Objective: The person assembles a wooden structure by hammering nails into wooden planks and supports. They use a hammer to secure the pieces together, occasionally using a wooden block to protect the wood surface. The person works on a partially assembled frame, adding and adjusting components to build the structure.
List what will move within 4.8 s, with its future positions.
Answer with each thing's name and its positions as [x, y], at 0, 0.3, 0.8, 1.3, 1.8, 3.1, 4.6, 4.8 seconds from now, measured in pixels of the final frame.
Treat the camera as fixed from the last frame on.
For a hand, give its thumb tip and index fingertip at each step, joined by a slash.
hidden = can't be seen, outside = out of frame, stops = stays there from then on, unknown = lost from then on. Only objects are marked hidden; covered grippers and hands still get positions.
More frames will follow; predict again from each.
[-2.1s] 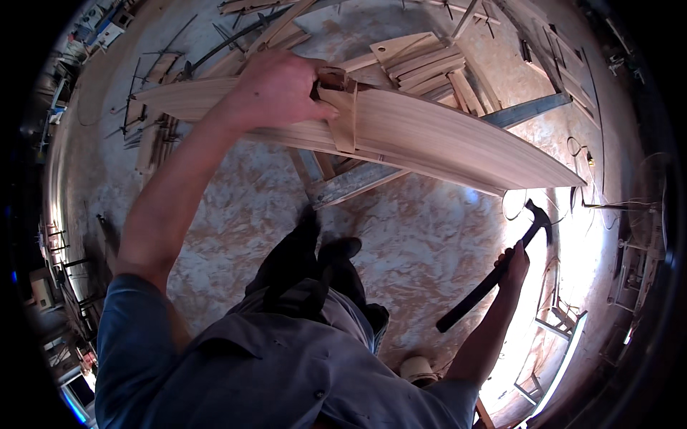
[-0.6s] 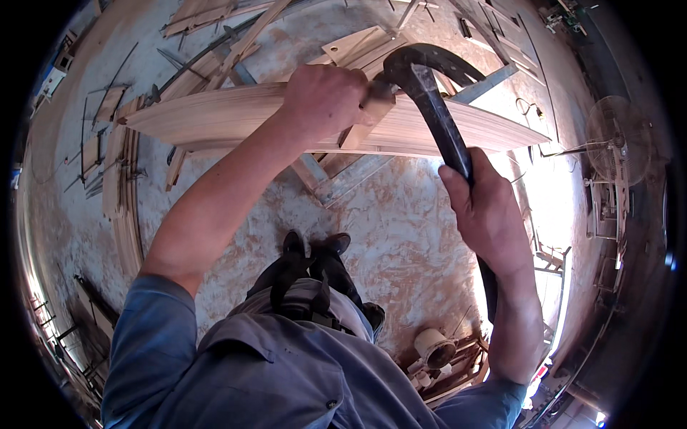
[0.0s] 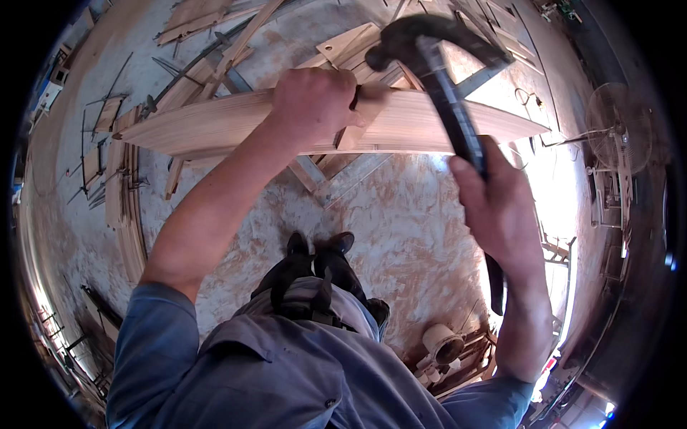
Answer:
black claw hammer: [462, 129] [496, 169] [505, 207] [492, 201] [550, 191] [493, 120] [407, 144] [405, 141]
wide wooden panel with cross brace: [343, 122] [351, 120] [381, 125] [376, 123] [357, 123] [290, 145] [343, 111] [341, 111]
long narrow wooden rail with mortises: [242, 43] [242, 43] [242, 43] [242, 43] [242, 43] [225, 58] [343, 68] [344, 65]
left hand: [359, 123]/[335, 96] [359, 113]/[336, 93] [311, 117]/[305, 88] [321, 126]/[315, 95] [339, 128]/[320, 105] [208, 91]/[210, 87] [285, 83]/[291, 65] [280, 86]/[288, 60]
right hand: [448, 163]/[462, 172] [491, 192]/[486, 206] [514, 194]/[502, 200] [495, 187]/[488, 195] [547, 182]/[543, 189] [471, 114]/[468, 116] [377, 121]/[376, 117] [374, 118]/[372, 117]

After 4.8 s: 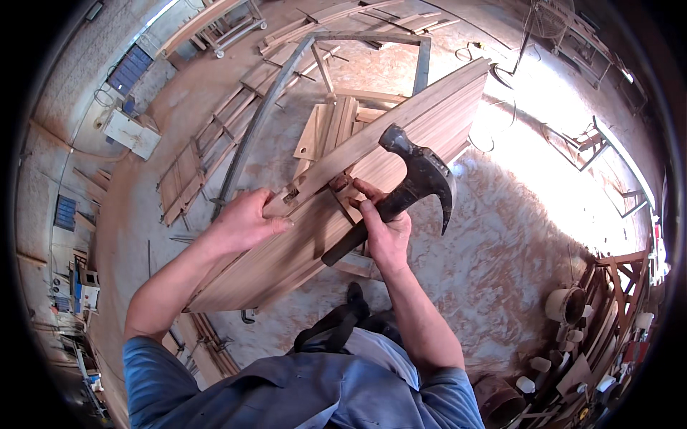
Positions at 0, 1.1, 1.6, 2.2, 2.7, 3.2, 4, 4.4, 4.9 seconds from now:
black claw hammer: [397, 199] [389, 189] [449, 126] [458, 114] [456, 119] [500, 71] [512, 86] [468, 159] [484, 156]
wide wooden panel with cross brace: [338, 214] [346, 221] [368, 198] [362, 204] [368, 194] [371, 191] [373, 192] [389, 180] [377, 183]
long narrow wooden rail with mortises: [317, 175] [320, 184] [328, 176] [331, 175] [329, 164] [331, 164] [337, 165] [343, 148] [326, 154]
left hand: [286, 226]/[276, 202] [291, 233]/[270, 222] [292, 233]/[269, 225] [317, 212]/[300, 187] [399, 143]/[375, 130] [398, 142]/[377, 130] [406, 144]/[381, 135] [413, 129]/[397, 114] [407, 131]/[387, 122]
right hand: [364, 202]/[362, 202] [362, 195]/[358, 187] [449, 149]/[460, 147] [463, 131]/[476, 138] [465, 140]/[474, 144] [499, 86]/[508, 104] [510, 89]/[516, 115] [467, 145]/[459, 161] [482, 144]/[475, 157]

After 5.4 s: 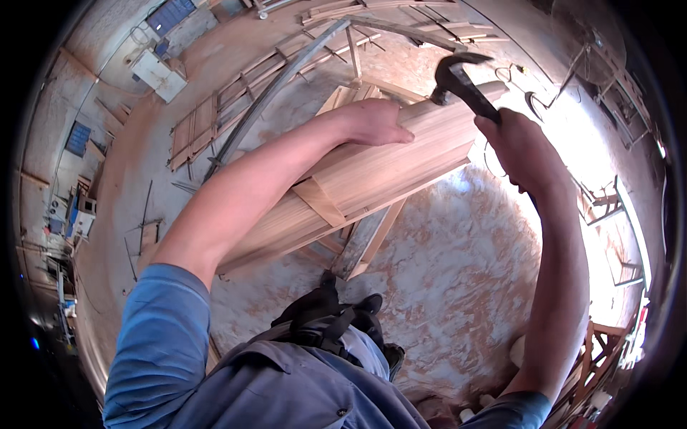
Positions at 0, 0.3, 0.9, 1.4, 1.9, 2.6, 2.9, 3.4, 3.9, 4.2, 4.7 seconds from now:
black claw hammer: [483, 107] [483, 114] [375, 120] [370, 150] [385, 151] [480, 299] [465, 303] [450, 249] [432, 233] [435, 226] [444, 219]
wide wooden panel with cross brace: [331, 193] [327, 195] [319, 201] [320, 204] [322, 204] [360, 281] [368, 275] [351, 238] [334, 219] [328, 221] [323, 226]
long narrow wooden rail with mortises: [317, 159] [306, 169] [307, 169] [310, 171] [312, 169] [337, 231] [342, 224] [322, 185] [301, 169] [294, 175] [293, 178]
left hand: [412, 144]/[387, 124] [285, 202]/[275, 184] [283, 203]/[270, 189] [282, 203]/[272, 189] [282, 201]/[273, 184] [368, 341]/[368, 315] [382, 335]/[385, 318] [375, 285]/[372, 270] [355, 280]/[343, 247] [311, 288]/[309, 272] [330, 291]/[324, 275]
right hand: [482, 116]/[499, 142] [480, 128]/[499, 145] [372, 147]/[409, 156] [372, 173]/[403, 171] [388, 177]/[419, 183] [467, 301]/[467, 291] [457, 298]/[454, 296] [443, 239]/[443, 240] [424, 209]/[422, 211] [430, 207]/[428, 211] [434, 195]/[430, 196]

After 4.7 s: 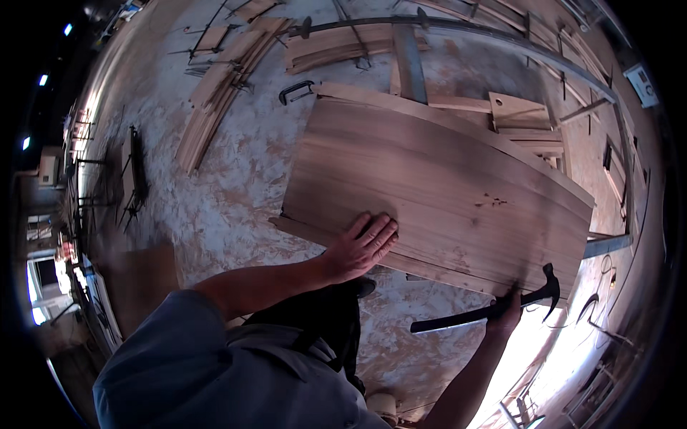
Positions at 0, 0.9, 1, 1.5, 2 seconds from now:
black claw hammer: [499, 309] [505, 324] [496, 343] [491, 372] [599, 276]
wide wooden panel with cross brace: [440, 193] [417, 195] [415, 194] [477, 208] [498, 212]
long narrow wooden rail with mortises: [472, 129] [444, 119] [449, 121] [488, 134] [504, 146]
left hand: [382, 255]/[396, 238] [387, 264]/[402, 240] [385, 270]/[403, 244] [449, 199]/[461, 161] [492, 145]/[485, 128]
right hand: [519, 289]/[514, 282] [523, 303]/[521, 302] [512, 322]/[508, 323] [499, 359]/[494, 361] [599, 278]/[594, 276]

